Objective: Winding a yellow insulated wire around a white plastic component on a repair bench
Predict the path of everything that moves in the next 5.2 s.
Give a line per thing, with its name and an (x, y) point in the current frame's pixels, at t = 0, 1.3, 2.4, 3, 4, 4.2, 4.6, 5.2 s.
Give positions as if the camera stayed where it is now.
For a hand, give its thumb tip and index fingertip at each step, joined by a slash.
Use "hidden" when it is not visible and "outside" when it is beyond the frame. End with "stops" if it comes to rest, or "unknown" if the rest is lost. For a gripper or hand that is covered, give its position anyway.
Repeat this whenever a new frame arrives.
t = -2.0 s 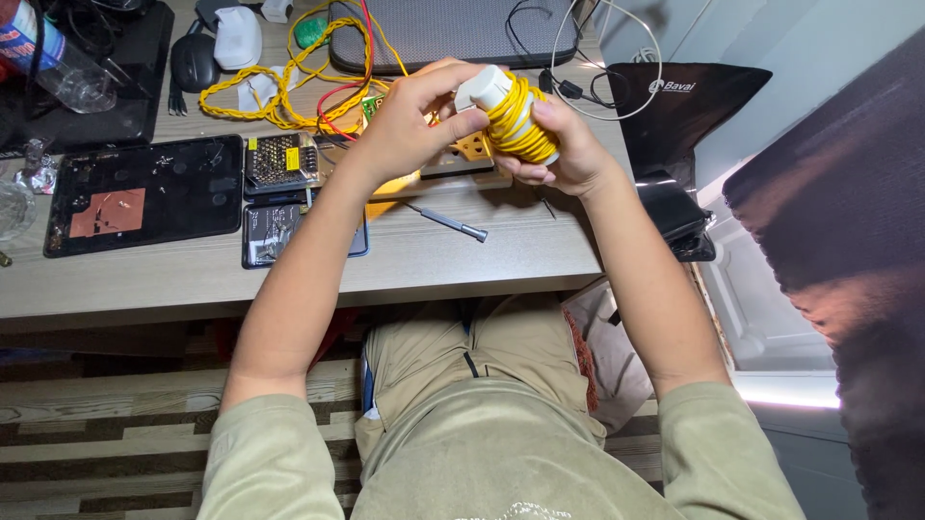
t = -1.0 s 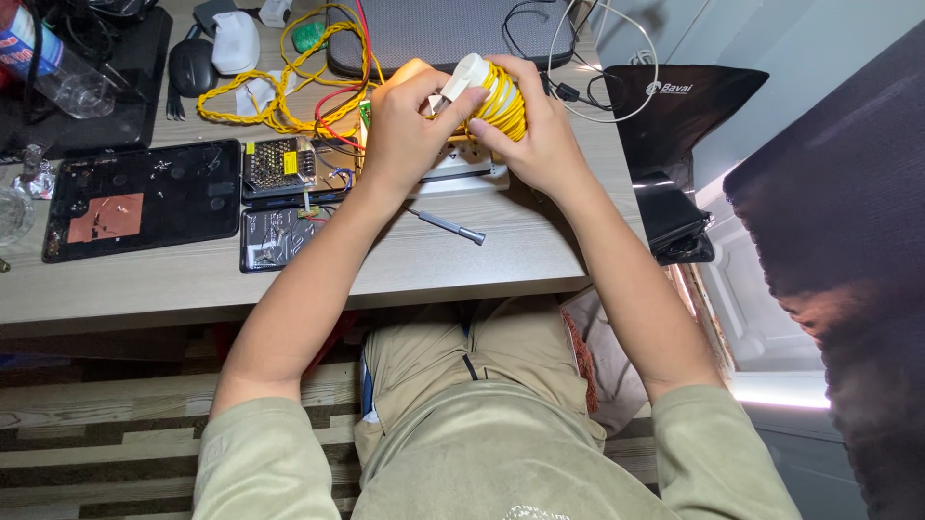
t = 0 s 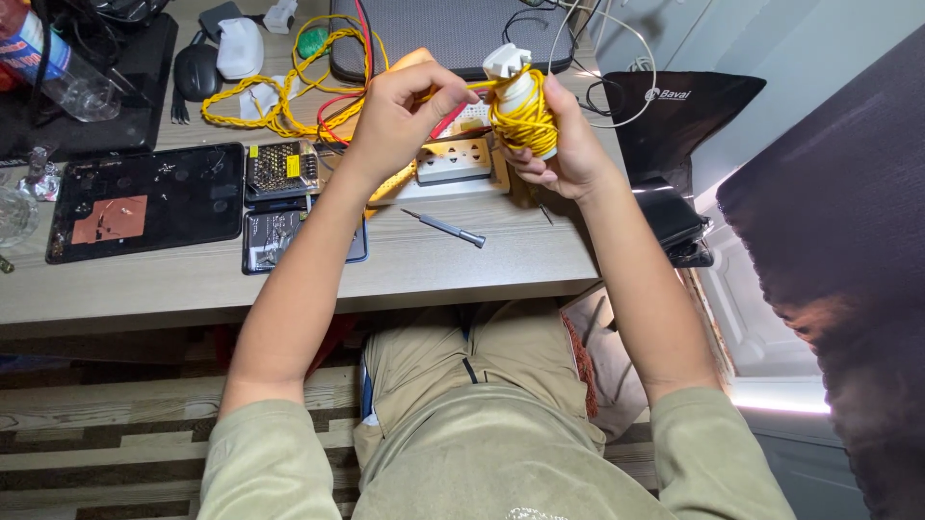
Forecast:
white plug-in component wound with yellow wire: (522, 107) (503, 100) (530, 97) (527, 112) (509, 113) (512, 113) (517, 128) (491, 158)
left hand: (466, 88)/(473, 100) (465, 84)/(465, 81) (469, 90)/(477, 51) (475, 106)/(492, 60) (473, 92)/(476, 66) (470, 92)/(480, 68) (473, 110)/(486, 77) (460, 119)/(444, 114)
right hand: (548, 77)/(485, 121) (488, 121)/(525, 34) (557, 64)/(502, 89) (545, 70)/(493, 117) (525, 70)/(497, 86) (530, 67)/(492, 91) (534, 81)/(485, 120) (481, 153)/(467, 140)

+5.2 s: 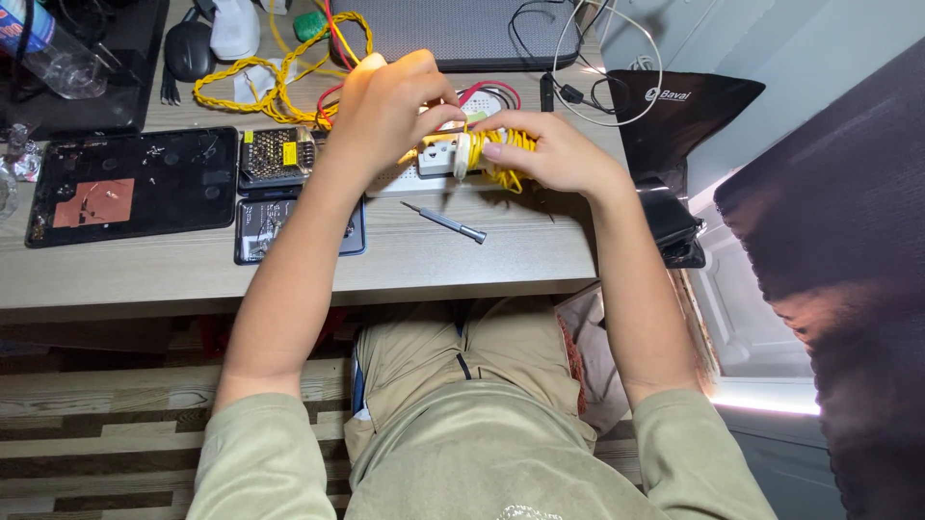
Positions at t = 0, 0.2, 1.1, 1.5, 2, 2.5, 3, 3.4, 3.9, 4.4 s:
white plug-in component wound with yellow wire: (496, 153) (498, 134) (558, 59) (540, 87) (524, 153) (496, 157) (515, 94) (526, 85) (532, 103) (535, 158)
left hand: (465, 113)/(448, 107) (478, 95)/(462, 95) (498, 103)/(500, 87) (498, 106)/(501, 100) (477, 134)/(473, 131) (471, 112)/(440, 104) (491, 106)/(488, 102) (494, 109)/(499, 96) (497, 110)/(483, 122) (508, 164)/(525, 80)
right hand: (486, 148)/(471, 135) (487, 129)/(469, 105) (561, 57)/(570, 14) (583, 56)/(541, 34) (541, 130)/(514, 134) (490, 154)/(495, 133) (504, 103)/(509, 70) (524, 86)/(524, 58) (571, 62)/(513, 73) (550, 98)/(491, 153)

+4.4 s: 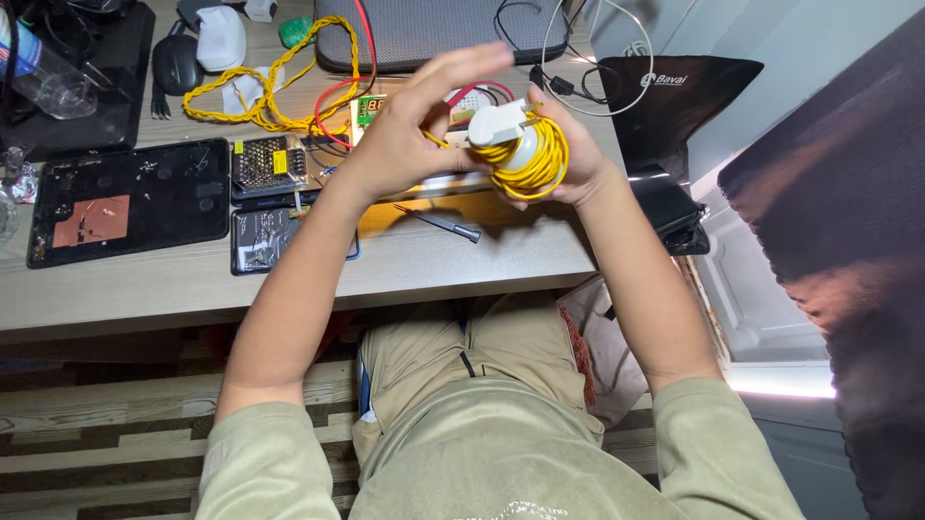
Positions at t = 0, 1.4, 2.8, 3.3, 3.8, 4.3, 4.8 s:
white plug-in component wound with yellow wire: (523, 153) (499, 84) (476, 81) (491, 68) (515, 88) (507, 92) (477, 74)
left hand: (494, 160)/(506, 74) (474, 92)/(450, 83) (467, 79)/(433, 75) (462, 80)/(445, 69) (479, 115)/(469, 24) (483, 116)/(473, 61) (466, 77)/(442, 54)
right hand: (536, 91)/(480, 150) (514, 98)/(503, 59) (467, 122)/(484, 43) (515, 84)/(492, 59) (560, 66)/(482, 112) (538, 56)/(479, 118) (486, 100)/(491, 48)

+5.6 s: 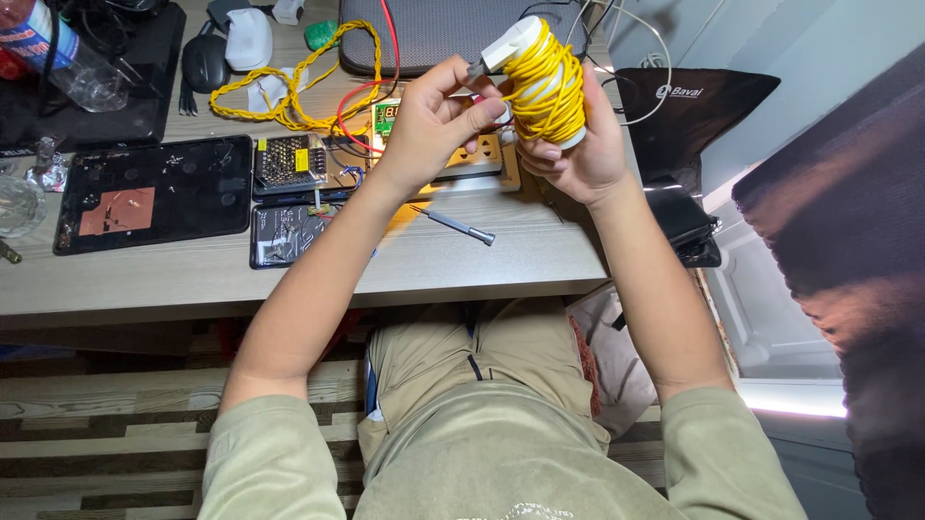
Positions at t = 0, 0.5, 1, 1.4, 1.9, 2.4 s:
white plug-in component wound with yellow wire: (543, 85) (541, 116) (531, 118) (505, 81) (515, 72) (536, 82)
left hand: (501, 104)/(479, 99) (512, 144)/(521, 67) (491, 147)/(513, 78) (497, 95)/(482, 61) (497, 94)/(486, 57) (510, 118)/(502, 68)
right hand: (586, 67)/(503, 94) (571, 78)/(507, 135) (575, 58)/(519, 149) (539, 79)/(513, 67) (541, 76)/(514, 80) (577, 57)/(512, 113)

